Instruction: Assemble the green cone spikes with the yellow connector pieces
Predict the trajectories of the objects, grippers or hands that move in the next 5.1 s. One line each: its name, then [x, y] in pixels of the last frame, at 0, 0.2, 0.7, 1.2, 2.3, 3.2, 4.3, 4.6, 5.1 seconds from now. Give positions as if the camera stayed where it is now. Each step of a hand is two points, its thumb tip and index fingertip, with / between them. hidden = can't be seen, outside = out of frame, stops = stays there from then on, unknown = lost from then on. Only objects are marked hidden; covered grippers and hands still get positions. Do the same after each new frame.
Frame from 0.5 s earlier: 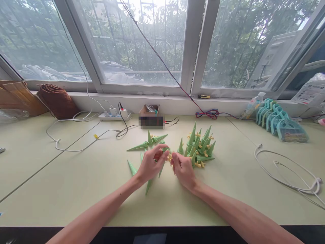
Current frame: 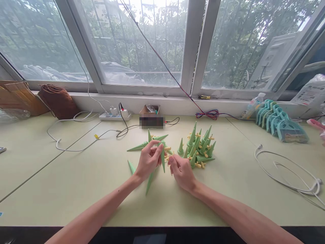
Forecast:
green cone spike: [163, 159] [164, 153] [167, 150] [169, 148] [182, 133] hidden [181, 138] stops
green cone spike: hidden hidden hidden hidden [162, 146] [162, 146] [156, 140] [158, 144] [163, 156]
left hand: [164, 146]/[162, 147] [164, 144]/[160, 149] [164, 145]/[160, 150] [165, 146]/[164, 150] [166, 151]/[166, 159] [166, 152]/[164, 159] [155, 140]/[153, 140] [158, 142]/[157, 139] [163, 148]/[163, 146]
right hand: [171, 157]/[170, 168] [165, 162]/[167, 169] [175, 155]/[174, 158] [178, 154]/[176, 154] [182, 122]/[182, 126] [176, 130]/[176, 134] [168, 146]/[160, 136] [160, 148]/[159, 136] [170, 162]/[165, 157]

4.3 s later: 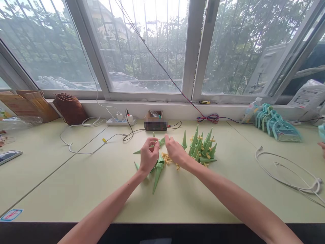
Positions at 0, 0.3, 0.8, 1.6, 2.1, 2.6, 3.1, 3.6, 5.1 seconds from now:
green cone spike: [161, 142] [164, 145] [169, 156] [169, 157] stops
left hand: [160, 142]/[159, 142] [164, 143]/[162, 141] [168, 149]/[168, 147] [168, 147]/[168, 146] stops
right hand: [172, 148]/[164, 139] [166, 149]/[164, 138] [175, 162]/[170, 158] [176, 166]/[172, 158] [176, 166]/[171, 158] [176, 165]/[171, 157] [176, 164]/[172, 156] [180, 164]/[172, 157] [183, 166]/[171, 161]

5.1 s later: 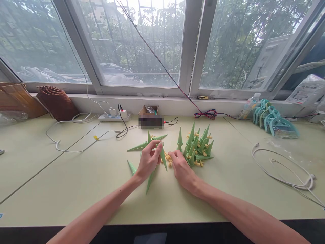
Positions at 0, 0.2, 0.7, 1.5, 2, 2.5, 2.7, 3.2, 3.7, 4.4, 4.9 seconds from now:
right hand: [178, 164]/[165, 159] [178, 163]/[165, 159] [178, 163]/[164, 159] [174, 161]/[163, 159] [174, 159]/[164, 159] [176, 159]/[165, 158] [174, 158]/[165, 158] [171, 161]/[164, 165] stops

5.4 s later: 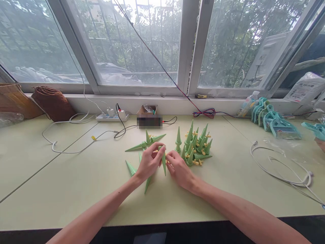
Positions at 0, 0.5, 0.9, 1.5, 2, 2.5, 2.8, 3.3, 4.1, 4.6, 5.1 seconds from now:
yellow connector piece: hidden hidden hidden [168, 156] [168, 156] [168, 156] [168, 155] [167, 154] [168, 154] [167, 154] [176, 163]
right hand: [169, 163]/[164, 166] [169, 165]/[164, 167] [169, 162]/[164, 167] [169, 159]/[165, 162] [169, 157]/[165, 159] stops

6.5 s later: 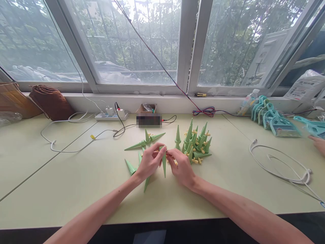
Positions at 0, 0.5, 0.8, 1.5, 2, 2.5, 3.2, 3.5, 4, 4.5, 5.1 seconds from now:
green cone spike: [164, 162] [163, 162] [162, 162] [167, 142] [161, 147] [160, 154] [162, 154] [164, 154] [165, 154] [165, 155] [164, 157]
yellow connector piece: [175, 162] [173, 159] [171, 158] [168, 154] stops
left hand: [167, 148]/[167, 151] [167, 148]/[167, 151] [166, 151]/[166, 149] [171, 143]/[171, 140] [165, 145]/[164, 142] [165, 140]/[162, 142] [166, 141]/[163, 150] [165, 141]/[166, 147] [166, 142]/[165, 148] [166, 143]/[167, 148] [167, 145]/[166, 151]
right hand: [169, 156]/[164, 158] [169, 155]/[164, 158] [168, 155]/[164, 157] [171, 152]/[168, 154] [169, 156]/[169, 158] [172, 153]/[171, 153] [171, 153]/[170, 152] [172, 152]/[170, 152] [172, 152]/[171, 151] [170, 154]/[169, 153] [170, 154]/[169, 154]

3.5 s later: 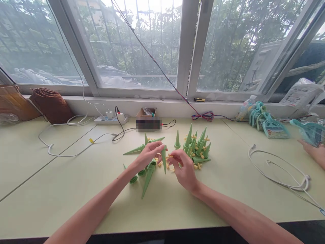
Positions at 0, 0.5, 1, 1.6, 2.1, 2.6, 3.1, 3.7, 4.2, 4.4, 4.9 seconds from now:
green cone spike: [164, 159] [165, 159] [165, 160] [164, 162] [163, 164] stops
left hand: [165, 146]/[166, 152] [166, 147]/[165, 153] [166, 148]/[167, 153] [167, 150]/[166, 156] [167, 152]/[167, 157] [168, 153]/[166, 157] [167, 153]/[166, 157] [169, 154]/[166, 159] [170, 155]/[167, 161] [170, 155]/[168, 161] [169, 154]/[166, 158]

